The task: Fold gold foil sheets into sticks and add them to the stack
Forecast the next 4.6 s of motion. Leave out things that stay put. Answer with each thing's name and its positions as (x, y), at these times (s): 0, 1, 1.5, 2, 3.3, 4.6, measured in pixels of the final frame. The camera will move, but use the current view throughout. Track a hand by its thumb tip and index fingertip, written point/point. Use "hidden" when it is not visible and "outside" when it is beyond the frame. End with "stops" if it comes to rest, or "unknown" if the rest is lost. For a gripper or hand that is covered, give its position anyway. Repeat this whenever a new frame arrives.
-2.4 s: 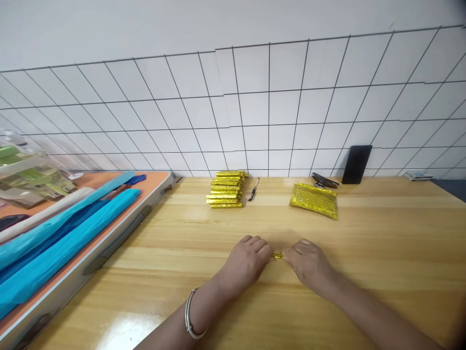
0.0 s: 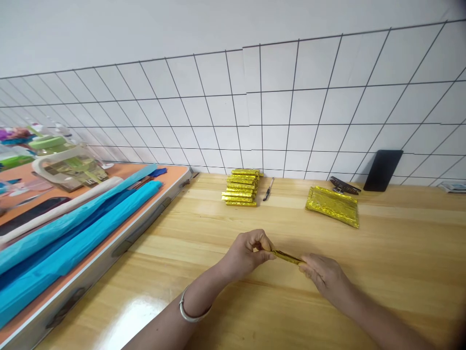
folded gold foil sheet: (287, 257) (290, 251) (285, 251) (285, 273) (281, 261) (301, 276)
left hand: (276, 255)/(266, 253) (270, 246)/(268, 246) (273, 240)/(279, 240) (280, 259)/(294, 273) (279, 247)/(287, 257) (299, 271)/(307, 284)
right hand: (304, 266)/(304, 272) (311, 258)/(310, 264) (303, 265)/(302, 272) (296, 287)/(283, 280) (291, 291)/(294, 301) (308, 269)/(300, 265)

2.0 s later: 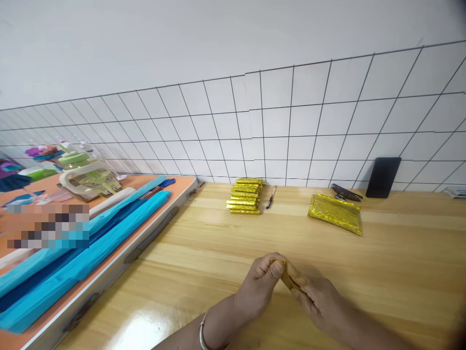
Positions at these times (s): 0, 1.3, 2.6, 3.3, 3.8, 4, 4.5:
folded gold foil sheet: (287, 278) (284, 267) (303, 281) (307, 283) (317, 273) (317, 274) (317, 268)
left hand: (281, 263)/(295, 277) (280, 252)/(288, 262) (300, 276)/(309, 289) (300, 275)/(296, 252) (310, 267)/(312, 246) (310, 267)/(312, 247) (315, 268)/(311, 245)
right hand: (299, 293)/(286, 286) (294, 298)/(297, 308) (309, 274)/(302, 270) (310, 268)/(307, 259) (327, 260)/(319, 249) (328, 258)/(320, 250) (326, 259)/(317, 253)

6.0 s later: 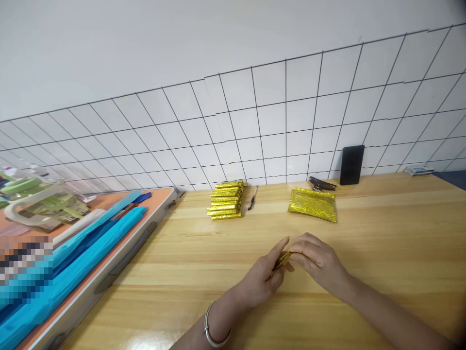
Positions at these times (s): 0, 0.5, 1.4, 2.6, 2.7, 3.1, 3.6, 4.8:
folded gold foil sheet: (283, 259) (280, 250) (281, 239) (280, 248) (281, 249) (287, 246) (282, 250) (287, 248)
left hand: (283, 269)/(287, 240) (281, 260)/(281, 257) (263, 242)/(264, 234) (276, 279)/(273, 250) (279, 281)/(274, 250) (279, 285)/(275, 250) (278, 288)/(276, 253) (283, 284)/(284, 250)
right hand: (296, 254)/(288, 256) (298, 246)/(295, 246) (299, 244)/(295, 238) (296, 255)/(294, 256) (296, 256)/(295, 256) (278, 278)/(273, 250) (302, 268)/(293, 247) (302, 268)/(294, 244)

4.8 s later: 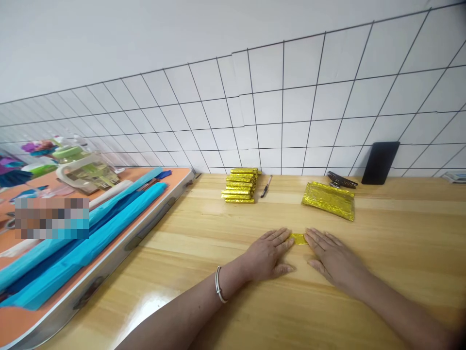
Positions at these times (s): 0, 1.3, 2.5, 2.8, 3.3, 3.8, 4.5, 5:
folded gold foil sheet: (298, 239) (290, 237) (292, 247) (291, 249) (287, 232) (287, 233) (291, 239) (290, 240)
left hand: (292, 272)/(295, 241) (274, 235)/(279, 233) (276, 238)/(279, 236) (280, 242)/(279, 246) (289, 240)/(280, 243) (301, 242)/(305, 244) (266, 248)/(273, 243) (271, 238)/(281, 236)
right hand: (312, 261)/(305, 237) (311, 242)/(305, 236) (313, 241)/(311, 245) (312, 243)/(308, 241) (304, 265)/(295, 259) (310, 268)/(297, 259) (314, 251)/(307, 254) (314, 252)/(307, 253)

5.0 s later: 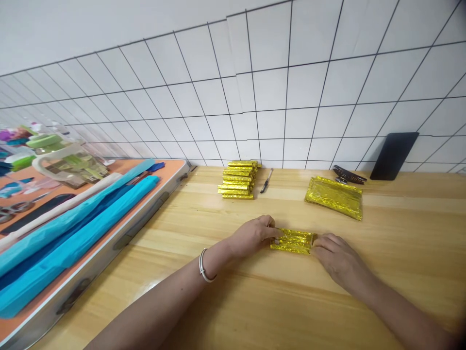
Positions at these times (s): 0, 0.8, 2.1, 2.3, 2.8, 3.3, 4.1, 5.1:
folded gold foil sheet: (293, 241) (292, 232) (285, 235) stops
left hand: (273, 239)/(283, 237) (275, 239)/(276, 240) (271, 253)/(281, 254) (271, 258)/(280, 258) (265, 272)/(278, 259) (272, 262)/(280, 259) (271, 256)/(277, 258) (277, 252)/(276, 254)
right hand: (320, 254)/(311, 256) (312, 255)/(302, 242) (295, 262)/(288, 260) (299, 265)/(286, 261) (298, 278)/(285, 262) (294, 268)/(286, 257) (299, 264)/(289, 261) (293, 257)/(291, 261)

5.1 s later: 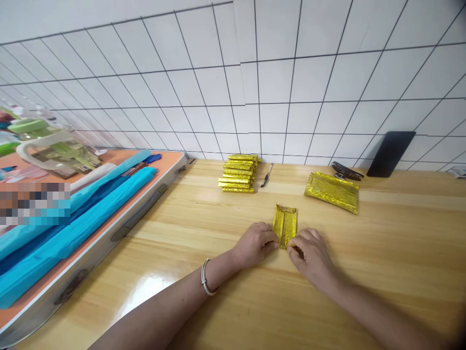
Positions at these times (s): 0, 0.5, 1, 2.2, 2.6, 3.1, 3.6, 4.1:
left hand: (278, 244)/(277, 245) (278, 244)/(275, 246) (275, 248)/(273, 247) (270, 245)/(267, 246) (269, 243)/(267, 244) (268, 244)/(268, 242) (269, 247)/(274, 248) (282, 285)/(288, 256)
right hand: (293, 248)/(292, 252) (293, 247)/(292, 250) (291, 252)/(290, 251) (286, 251)/(278, 247) (286, 252)/(278, 248) (291, 252)/(288, 246) (292, 249)/(294, 251) (291, 250)/(293, 251)

